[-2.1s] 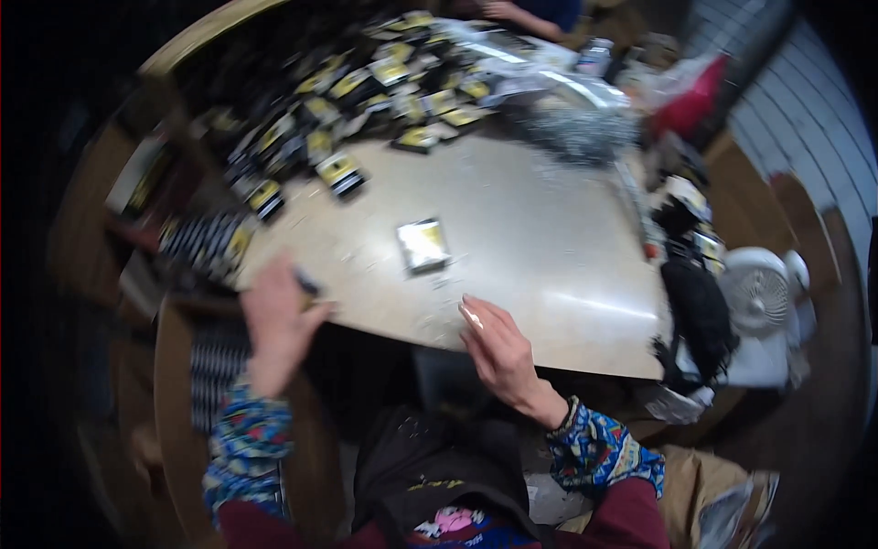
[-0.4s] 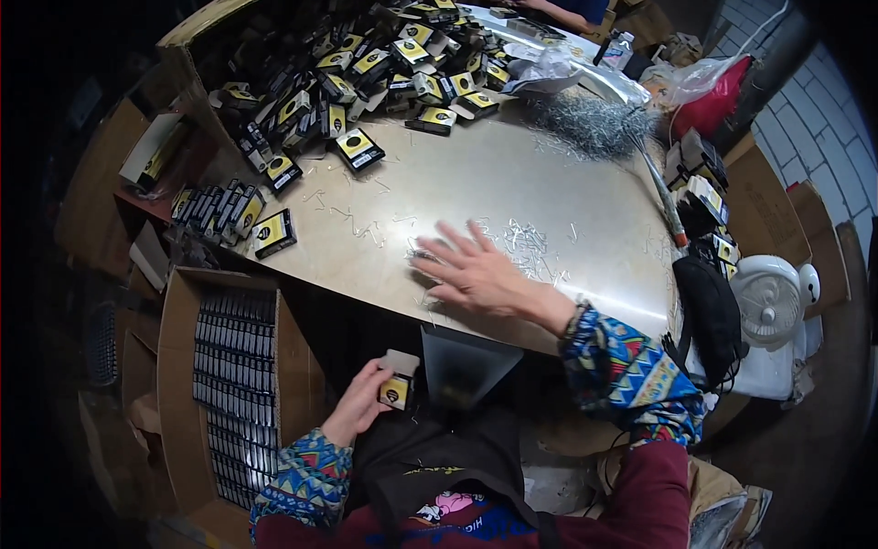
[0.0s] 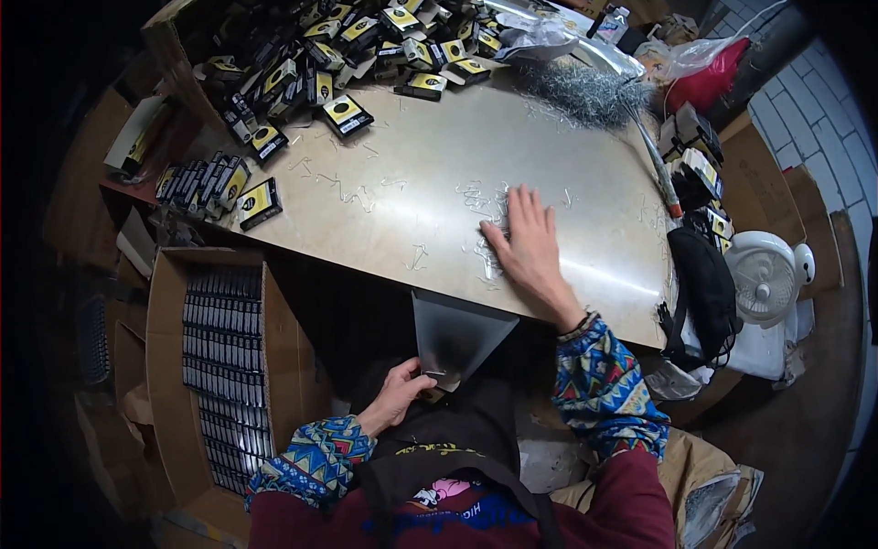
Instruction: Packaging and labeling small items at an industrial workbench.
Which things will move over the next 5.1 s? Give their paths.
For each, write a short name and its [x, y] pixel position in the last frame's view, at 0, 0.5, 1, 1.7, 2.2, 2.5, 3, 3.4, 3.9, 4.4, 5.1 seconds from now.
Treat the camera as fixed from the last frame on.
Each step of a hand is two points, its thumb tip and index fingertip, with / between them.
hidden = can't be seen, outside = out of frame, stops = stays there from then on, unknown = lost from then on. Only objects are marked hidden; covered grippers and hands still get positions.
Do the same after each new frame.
small black and yellow box: [436, 386] [434, 402] [432, 397] [436, 346] [426, 344] [432, 346] [427, 334] [422, 332] [422, 331] [421, 335] [532, 252]
left hand: [433, 380]/[437, 367] [433, 384]/[434, 373] [442, 400]/[426, 367] [442, 375]/[402, 311] [451, 356]/[420, 306] [456, 357]/[420, 300] [450, 356]/[410, 295] [449, 348]/[414, 297] [440, 339]/[411, 302] [435, 340]/[412, 311] [449, 316]/[432, 278]
right hand: [496, 224]/[516, 193] [475, 339]/[461, 310] [447, 410]/[428, 388] [476, 329]/[474, 317] [451, 344]/[449, 318] [436, 340]/[439, 324] [444, 326]/[440, 319] [466, 335]/[460, 308] [438, 341]/[435, 318] [434, 337]/[432, 320] [553, 262]/[540, 235]

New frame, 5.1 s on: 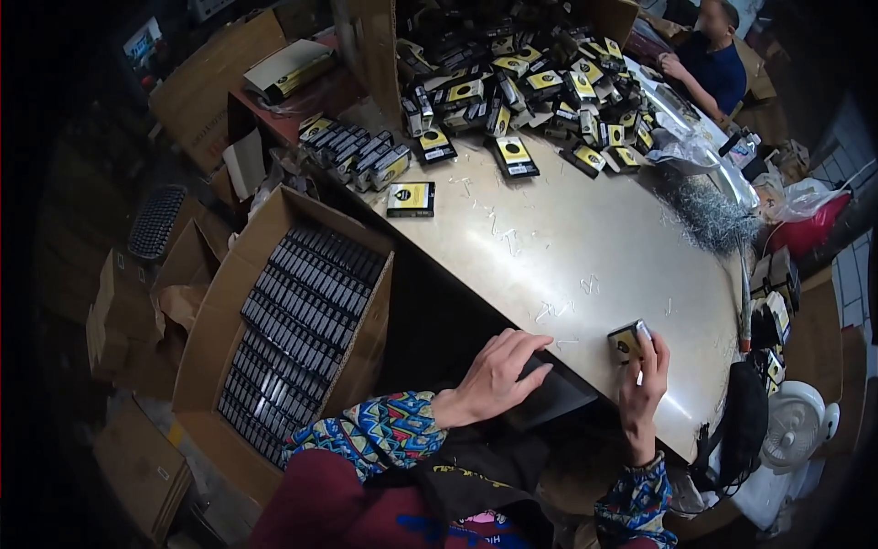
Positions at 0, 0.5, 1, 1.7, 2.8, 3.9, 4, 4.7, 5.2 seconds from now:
small black and yellow box: [627, 343] [523, 313] [525, 331] [454, 246] hidden hidden hidden hidden hidden
crumpled white paper: [683, 151] [683, 151] [683, 151] [683, 151] [681, 148] [622, 148] [627, 151] [732, 86] [631, 68]
hand rake with red-tipped handle: [746, 305] [746, 305] [746, 305] [746, 305] [740, 298] [803, 218] [801, 223] [802, 343] [844, 276]
tangled clump of metal pins: [709, 214] [709, 214] [709, 214] [709, 214] [709, 214] [686, 228] [686, 234] [772, 202] [744, 170]
left hand: [543, 371]/[545, 334] [514, 328]/[519, 296] [519, 336]/[525, 311] [434, 211]/[414, 185] [676, 165]/[655, 160] [613, 162]/[609, 156] [617, 164]/[612, 160] [711, 86]/[718, 91] [619, 87]/[611, 85]
right hand: [639, 357]/[640, 331] [535, 327]/[539, 298] [535, 331]/[528, 311] [472, 252]/[475, 222] [738, 303]/[731, 297] [767, 203]/[756, 227] [757, 205]/[748, 229] [808, 340]/[791, 333] [830, 227]/[817, 240]

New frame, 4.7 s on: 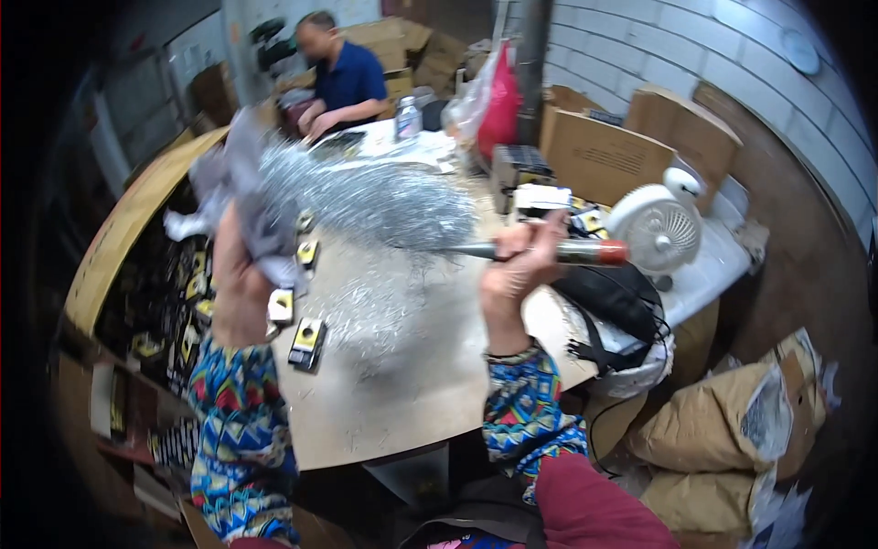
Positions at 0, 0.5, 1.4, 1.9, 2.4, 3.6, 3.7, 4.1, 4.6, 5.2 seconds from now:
small black and yellow box: [307, 343] [307, 343] [307, 343] [307, 343] [307, 343] [287, 329] [297, 375] [311, 392] [420, 535] [474, 536]
crumpled white paper: [240, 192] [219, 238] [262, 168] [283, 169] [286, 153] [326, 195] stops
hand rake with red-tipped handle: [514, 251] [463, 166] [483, 72] [487, 52] [435, 61] [524, 221] stops
tangled clump of metal pins: [368, 199] [346, 193] [360, 166] [384, 158] [369, 168] [423, 197] stops
left hand: [253, 190]/[267, 176] [236, 247]/[236, 246] [247, 157]/[244, 167] [264, 161]/[254, 157] [267, 121]/[241, 99] [299, 332]/[270, 305] [298, 377]/[267, 345] [326, 411]/[292, 381] [405, 525]/[405, 512] [468, 528]/[461, 514]
right hand: [549, 210]/[526, 228] [444, 126]/[445, 154] [490, 11]/[489, 18] outside outside/[425, 0] [447, 243]/[445, 236] [406, 341]/[392, 322] [443, 370]/[433, 336] [387, 405]/[374, 370] [461, 499]/[434, 489]

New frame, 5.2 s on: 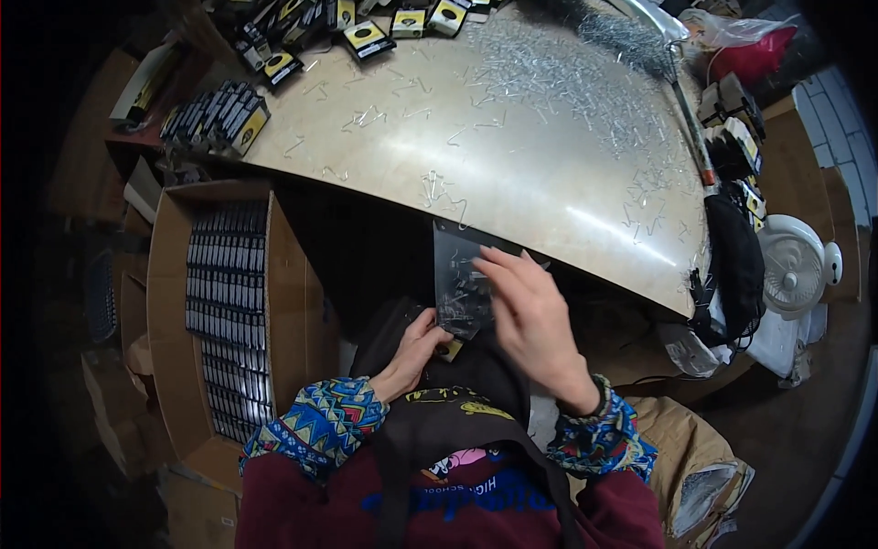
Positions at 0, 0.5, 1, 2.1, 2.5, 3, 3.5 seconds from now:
small black and yellow box: [449, 347] [434, 343] [439, 305] [450, 297] [461, 284] [456, 284] [468, 295]
left hand: [451, 335]/[451, 317] [441, 352]/[429, 307] [460, 327]/[427, 264] [463, 318]/[442, 254] [470, 311]/[435, 234] [474, 307]/[438, 231] [475, 318]/[461, 242]
right hand: [499, 291]/[484, 260] [454, 355]/[437, 326] [475, 308]/[476, 303] [470, 300]/[465, 278] [501, 265]/[503, 252] [502, 257]/[499, 246] [479, 266]/[473, 243]

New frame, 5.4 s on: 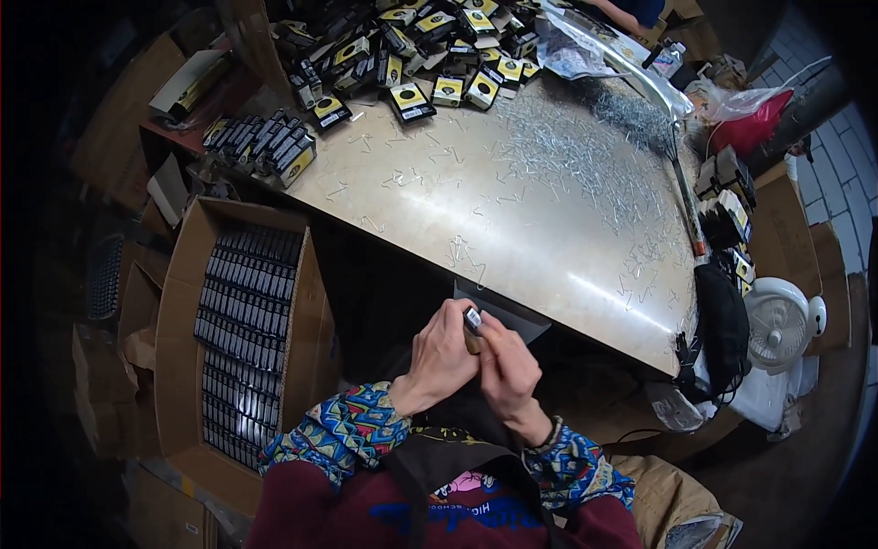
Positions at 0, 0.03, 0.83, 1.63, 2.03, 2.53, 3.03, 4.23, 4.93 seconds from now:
small black and yellow box: [473, 328] [477, 323] [317, 166] [299, 175] stops
small black and yellow box: [410, 102] [410, 102] [410, 102] [440, 141] [434, 224] [416, 363] [446, 398] [434, 371] [474, 334]
left hand: [484, 340]/[470, 300] [488, 339]/[475, 296] [324, 172]/[317, 151] [439, 139]/[438, 125] [439, 200]/[440, 211] [414, 350]/[425, 340] [444, 379]/[452, 369] [446, 390]/[432, 340] [478, 356]/[460, 298]
right hand: [484, 336]/[486, 320] [489, 333]/[490, 315] [397, 252]/[388, 212] [559, 229]/[566, 203] [555, 214]/[560, 192] [539, 231]/[546, 202] [495, 298]/[501, 264] [474, 366]/[471, 347] [488, 345]/[502, 320]

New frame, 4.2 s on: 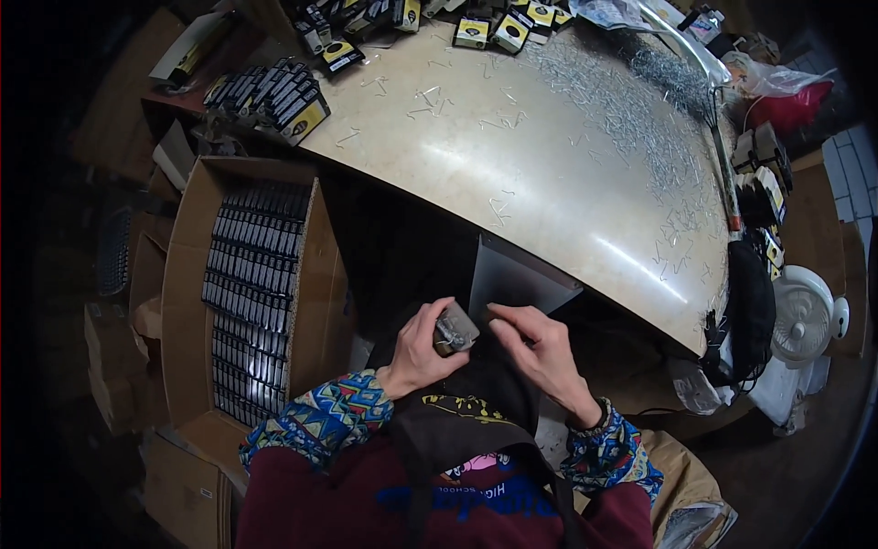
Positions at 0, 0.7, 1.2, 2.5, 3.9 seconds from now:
small black and yellow box: [451, 332] [496, 294] [498, 305] hidden [324, 119]
small black and yellow box: [510, 33] [510, 33] [510, 33] [510, 33] [419, 262]
left hand: [463, 353]/[451, 299] [500, 318]/[482, 253] [511, 319]/[503, 262] [381, 104]/[369, 69] [418, 230]/[430, 232]
right hand: [495, 329]/[492, 308] [511, 307]/[529, 281] [502, 315]/[509, 290] outside [633, 194]/[645, 172]

